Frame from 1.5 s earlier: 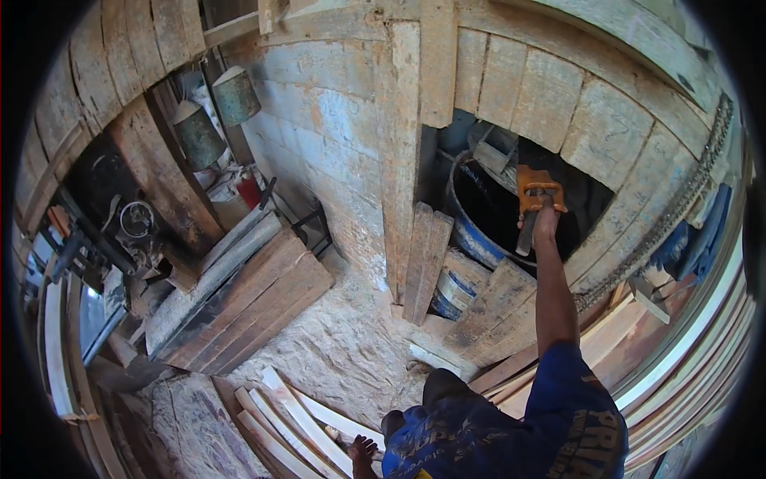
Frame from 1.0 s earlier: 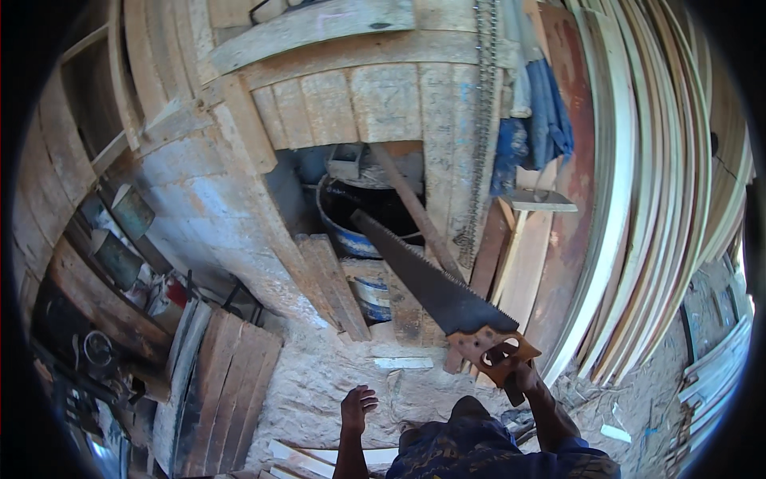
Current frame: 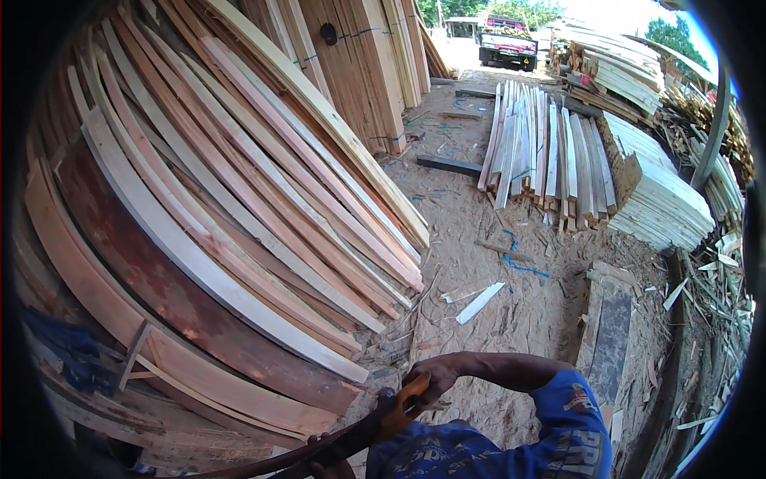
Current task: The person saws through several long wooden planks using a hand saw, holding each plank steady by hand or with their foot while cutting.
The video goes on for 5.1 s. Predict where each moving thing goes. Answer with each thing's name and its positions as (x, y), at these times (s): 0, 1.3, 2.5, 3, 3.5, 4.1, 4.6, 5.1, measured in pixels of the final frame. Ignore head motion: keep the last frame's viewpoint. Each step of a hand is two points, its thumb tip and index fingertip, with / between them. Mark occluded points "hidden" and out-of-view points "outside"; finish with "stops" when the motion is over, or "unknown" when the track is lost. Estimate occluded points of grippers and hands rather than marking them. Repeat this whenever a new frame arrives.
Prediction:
hand saw with orange handle: (353, 438) (459, 100) hidden (450, 157) (442, 148) (446, 241) (465, 191) (465, 191)
long dark wooden stick: (251, 468) (374, 86) (500, 151) (477, 179) (482, 170) (501, 200) (496, 159) (495, 139)
left hand: (309, 463)/(308, 438) (419, 110)/(421, 116) (446, 135)/(442, 135) (448, 142)/(451, 144) (454, 124)/(455, 128) (456, 160)/(457, 162) (483, 167)/(490, 170) (491, 147)/(499, 150)
right hand: (418, 407)/(406, 402) (477, 152)/(474, 153) (439, 171)/(438, 178) (441, 154)/(440, 159) (435, 141)/(432, 146) (430, 225)/(431, 229) (469, 185)/(472, 191) (453, 178)/(453, 184)

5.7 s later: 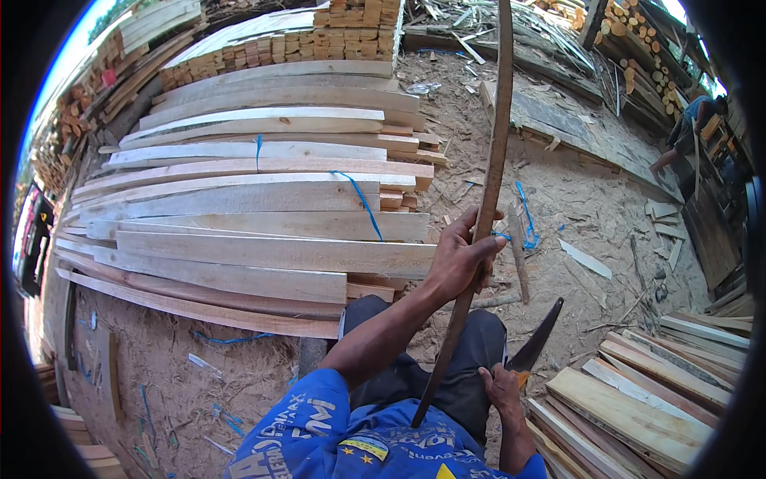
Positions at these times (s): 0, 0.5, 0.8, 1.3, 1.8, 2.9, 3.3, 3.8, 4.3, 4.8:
hand saw with orange handle: (535, 344) (535, 344) (535, 344) (535, 344) (535, 344) (535, 344) (520, 364) (514, 361) (590, 379) (553, 320)
long dark wooden stick: (490, 204) (526, 180) (548, 143) (603, 190) (491, 176) (320, 311) (381, 302) (395, 308) (355, 295) (304, 294)
pale wooden plank: (269, 251) (269, 251) (264, 256) (322, 256) (354, 336) (411, 331) (454, 334) (465, 339) (451, 302) (418, 291)
left hand: (504, 240)/(500, 218) (528, 244)/(524, 219) (412, 268)/(398, 237) (379, 281)/(383, 236) (482, 334)/(486, 296) (415, 327)/(403, 306) (434, 332)/(420, 320) (450, 342)/(430, 325) (454, 312)/(435, 295) (432, 301)/(416, 284)
right hand: (480, 372)/(495, 378) (469, 383)/(483, 355) (504, 379)/(516, 369) (520, 402)/(529, 400) (534, 353)/(544, 346) (525, 328)/(531, 321) (495, 395)/(502, 402) (490, 394)/(494, 396) (584, 404)/(583, 410) (524, 401)/(547, 384)

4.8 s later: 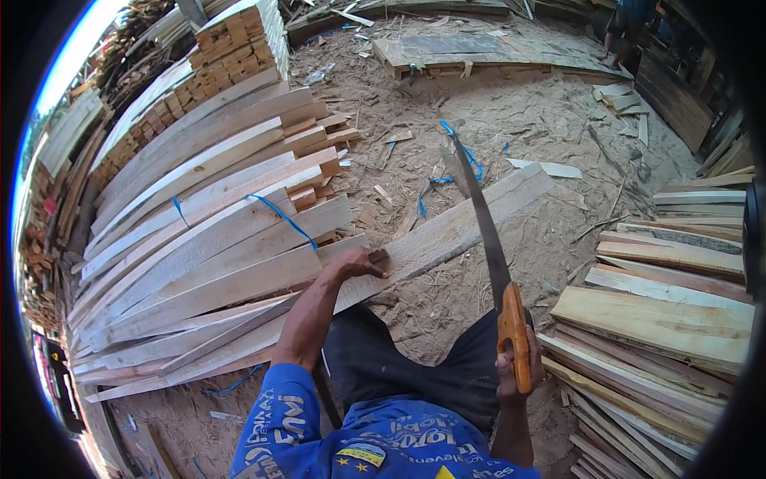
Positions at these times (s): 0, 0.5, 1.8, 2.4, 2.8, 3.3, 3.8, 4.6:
hand saw with orange handle: (494, 257) (421, 324) (396, 267) (406, 292) (398, 270) (397, 274) (387, 265) (428, 345)
long dark wooden stick: (263, 319) (257, 315) (261, 316) (261, 320) (263, 319) (263, 319) (257, 325) (267, 345)
pale wooden plank: (377, 269) (356, 273) (372, 274) (366, 278) (373, 270) (375, 267) (371, 263) (370, 282)
right hand: (504, 356)/(527, 328) (455, 404)/(463, 376) (414, 326)/(419, 291) (426, 349)/(432, 313) (415, 323)/(422, 289) (413, 324)/(417, 289) (411, 326)/(415, 291) (466, 429)/(472, 393)

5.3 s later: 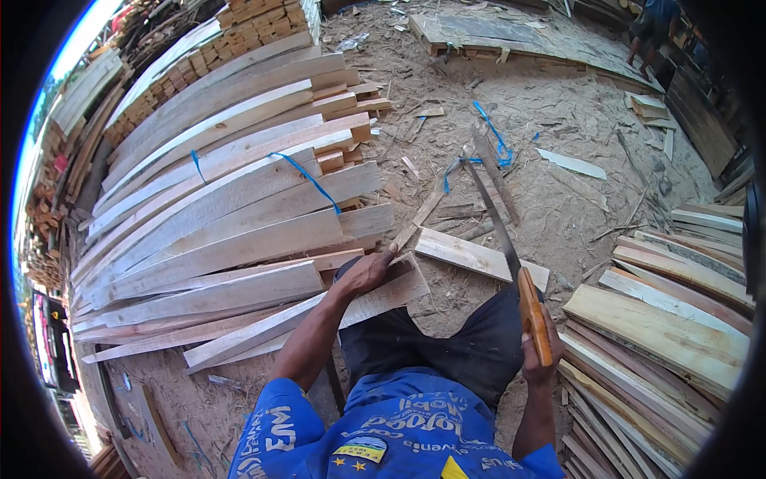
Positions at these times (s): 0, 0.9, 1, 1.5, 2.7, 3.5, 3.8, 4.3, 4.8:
hand saw with orange handle: (509, 251) (537, 276) stops
long dark wooden stick: (287, 321) (313, 382) stops
pale wooden plank: (329, 317) (316, 347) (311, 347) (321, 299) (394, 56) stops
pale wooden plank with bark edge: (203, 216) (203, 216) (203, 216) (203, 216) (203, 216) (163, 242) (206, 263) (274, 298) (312, 304)
blue plastic strap: (309, 178) (309, 178) (309, 178) (309, 178) (298, 136) (278, 146) stops
left hand: (404, 259)/(395, 271) (271, 352)/(268, 365) (257, 358)/(266, 356) (299, 304)/(310, 303) (388, 288)/(389, 289) (376, 276)/(383, 278) (318, 284)/(337, 281) (249, 296)/(261, 276) (262, 306)/(278, 290)
right hand: (524, 336)/(539, 304) (404, 306)/(416, 300) (398, 312)/(409, 302) (523, 338)/(510, 339) (349, 137)/(354, 135) (334, 148)/(350, 148) (463, 179)/(469, 183) (579, 244)/(578, 247) (585, 259)/(580, 274)

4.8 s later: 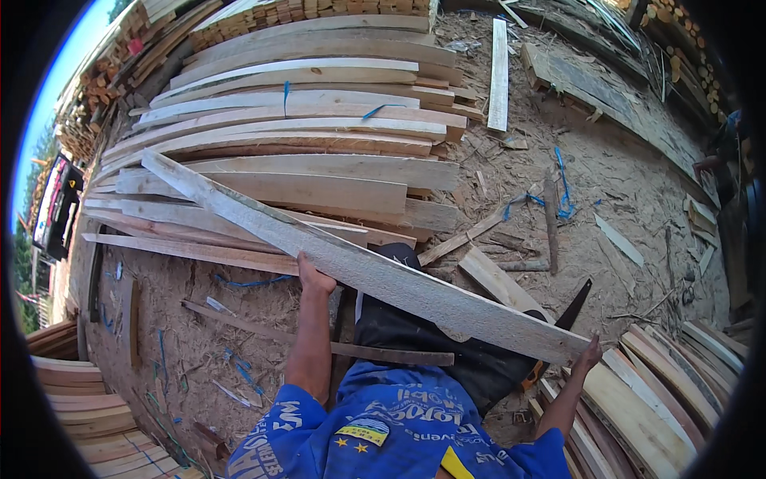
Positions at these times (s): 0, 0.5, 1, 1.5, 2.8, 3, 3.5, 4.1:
pale wooden plank with bark edge: (359, 269) (329, 261) (336, 250) (327, 243) (382, 314) (400, 310) (400, 294) (328, 285)
left hand: (299, 250)/(319, 242) (285, 218)/(276, 236) (157, 285)/(169, 279) (262, 255)/(282, 257) (253, 269)/(261, 263) (260, 286)/(279, 278) (264, 286)/(276, 290) (279, 323)/(285, 328)
right hand: (598, 334)/(587, 345) (604, 360)/(603, 354) (601, 348)/(598, 344) (602, 344)/(599, 339) (596, 326)/(592, 323) (619, 313)/(612, 307) (585, 298)/(587, 297) (398, 365)/(401, 346)

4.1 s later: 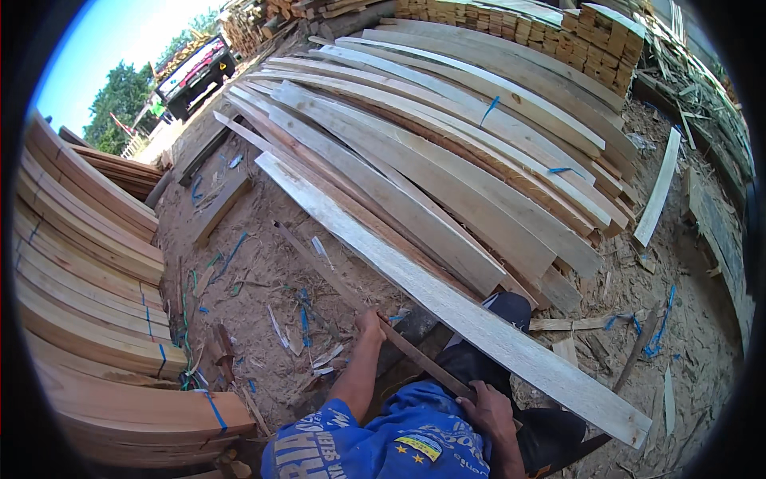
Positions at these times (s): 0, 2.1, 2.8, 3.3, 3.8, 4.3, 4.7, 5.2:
long dark wooden stick: (385, 329) hidden (640, 268) (376, 268) (354, 273) (402, 293) (396, 278) (471, 265)
pale wooden plank with bark edge: (437, 297) (607, 24) (454, 329) (407, 320) (420, 334) (542, 388) (562, 406) (632, 370)
right hand: (461, 402)/(473, 387) outside (541, 433)/(548, 437) (492, 395)/(497, 377) (485, 364)/(496, 340) (494, 364)/(505, 353) (523, 477)/outside (511, 455)/(522, 453)

